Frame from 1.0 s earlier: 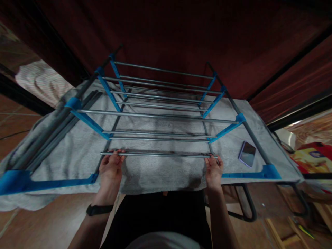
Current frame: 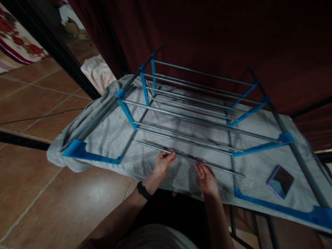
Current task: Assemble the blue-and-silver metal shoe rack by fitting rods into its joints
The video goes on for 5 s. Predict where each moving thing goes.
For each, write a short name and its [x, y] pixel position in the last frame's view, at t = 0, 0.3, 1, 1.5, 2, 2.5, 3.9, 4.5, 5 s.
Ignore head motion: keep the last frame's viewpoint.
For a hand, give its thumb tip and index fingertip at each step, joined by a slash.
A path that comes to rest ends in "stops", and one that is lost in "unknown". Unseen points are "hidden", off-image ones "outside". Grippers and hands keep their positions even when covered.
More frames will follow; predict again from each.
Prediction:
left hand: [177, 153]/[172, 153] [178, 154]/[173, 154] [178, 156]/[172, 154] [177, 156]/[172, 154] [176, 157]/[172, 154] [176, 156]/[172, 155] [151, 145]/[149, 149] [150, 150]/[149, 144] [178, 161]/[184, 158]
right hand: [201, 164]/[203, 163] [200, 163]/[202, 165] [200, 164]/[202, 165] [200, 164]/[202, 163] [200, 163]/[202, 164] [200, 164]/[201, 164] [201, 165]/[203, 165] [198, 162]/[200, 164] [195, 162]/[196, 161]

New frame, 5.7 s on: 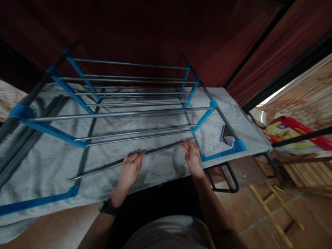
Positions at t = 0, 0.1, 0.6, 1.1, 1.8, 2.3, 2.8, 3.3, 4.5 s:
silver metal rod: [146, 154] [147, 153] [147, 153] [150, 152] [154, 151] [152, 152] [151, 154] hidden [151, 153]
left hand: [142, 159]/[145, 153] [142, 159]/[146, 153] [146, 156]/[149, 152] [150, 156]/[156, 151] [149, 157]/[154, 151] [141, 160]/[149, 151] [142, 161]/[149, 152] unknown
right hand: [189, 139]/[189, 142] [190, 139]/[191, 142] [181, 143]/[184, 145] [168, 148]/[171, 147] [166, 150]/[169, 149] [168, 151]/[171, 149] [165, 155]/[166, 155] [132, 168]/[126, 169] [205, 190]/[203, 192]

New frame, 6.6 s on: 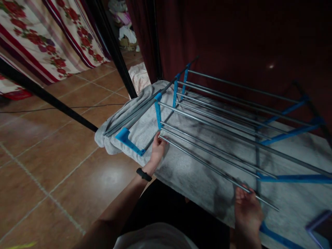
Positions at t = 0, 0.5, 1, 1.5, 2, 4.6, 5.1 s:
silver metal rod: [201, 162] [198, 160] [196, 159] [197, 158] [194, 159] [198, 162] [199, 162]
left hand: [166, 140]/[162, 134] [169, 140]/[167, 139] [182, 149]/[178, 147] [182, 150]/[180, 148] [198, 162]/[191, 157] [163, 141]/[158, 138] [163, 141]/[157, 139]
right hand: [250, 191]/[248, 192] [242, 187]/[239, 189] [236, 183]/[234, 185] [248, 189]/[248, 195] [246, 191]/[248, 197] [263, 195]/[272, 197] [259, 197]/[276, 206]

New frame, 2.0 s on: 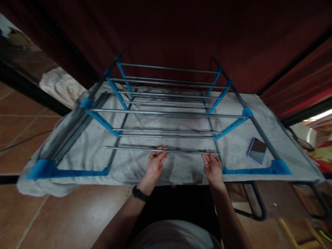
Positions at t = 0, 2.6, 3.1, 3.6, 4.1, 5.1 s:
silver metal rod: [164, 150] [167, 152] [168, 151] [166, 145] [144, 124] [184, 140]
left hand: [166, 151]/[160, 150] [125, 149]/[118, 149] [124, 149]/[116, 150] [134, 140]/[133, 138] [164, 135]/[161, 127] [167, 150]/[169, 147]
right hand: [210, 154]/[212, 157] [218, 151]/[224, 149] [218, 152]/[229, 153] [215, 154]/[222, 156] [193, 156]/[196, 153] [195, 150]/[195, 148]

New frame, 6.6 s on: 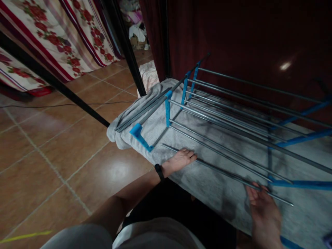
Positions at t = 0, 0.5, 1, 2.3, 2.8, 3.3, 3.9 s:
silver metal rod: [207, 165] [205, 164] [206, 165] [213, 161] [212, 162] [209, 159] [207, 157]
left hand: [188, 158]/[196, 159] [187, 159]/[195, 158] [180, 154]/[188, 151] unknown
right hand: [260, 189]/[266, 193] [260, 188]/[265, 186] [262, 191]/[265, 198] [280, 193]/[282, 195] [277, 192]/[281, 199] [274, 191]/[280, 197] [267, 190]/[276, 194]

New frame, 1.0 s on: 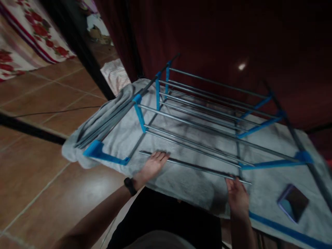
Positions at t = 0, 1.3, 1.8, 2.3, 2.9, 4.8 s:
silver metal rod: [188, 165] [194, 160] [193, 161] [190, 159] [187, 158] [184, 160]
right hand: [235, 178]/[238, 184] [248, 177]/[250, 178] [246, 177]/[249, 181] [244, 176]/[249, 180] [239, 177]/[245, 178] unknown

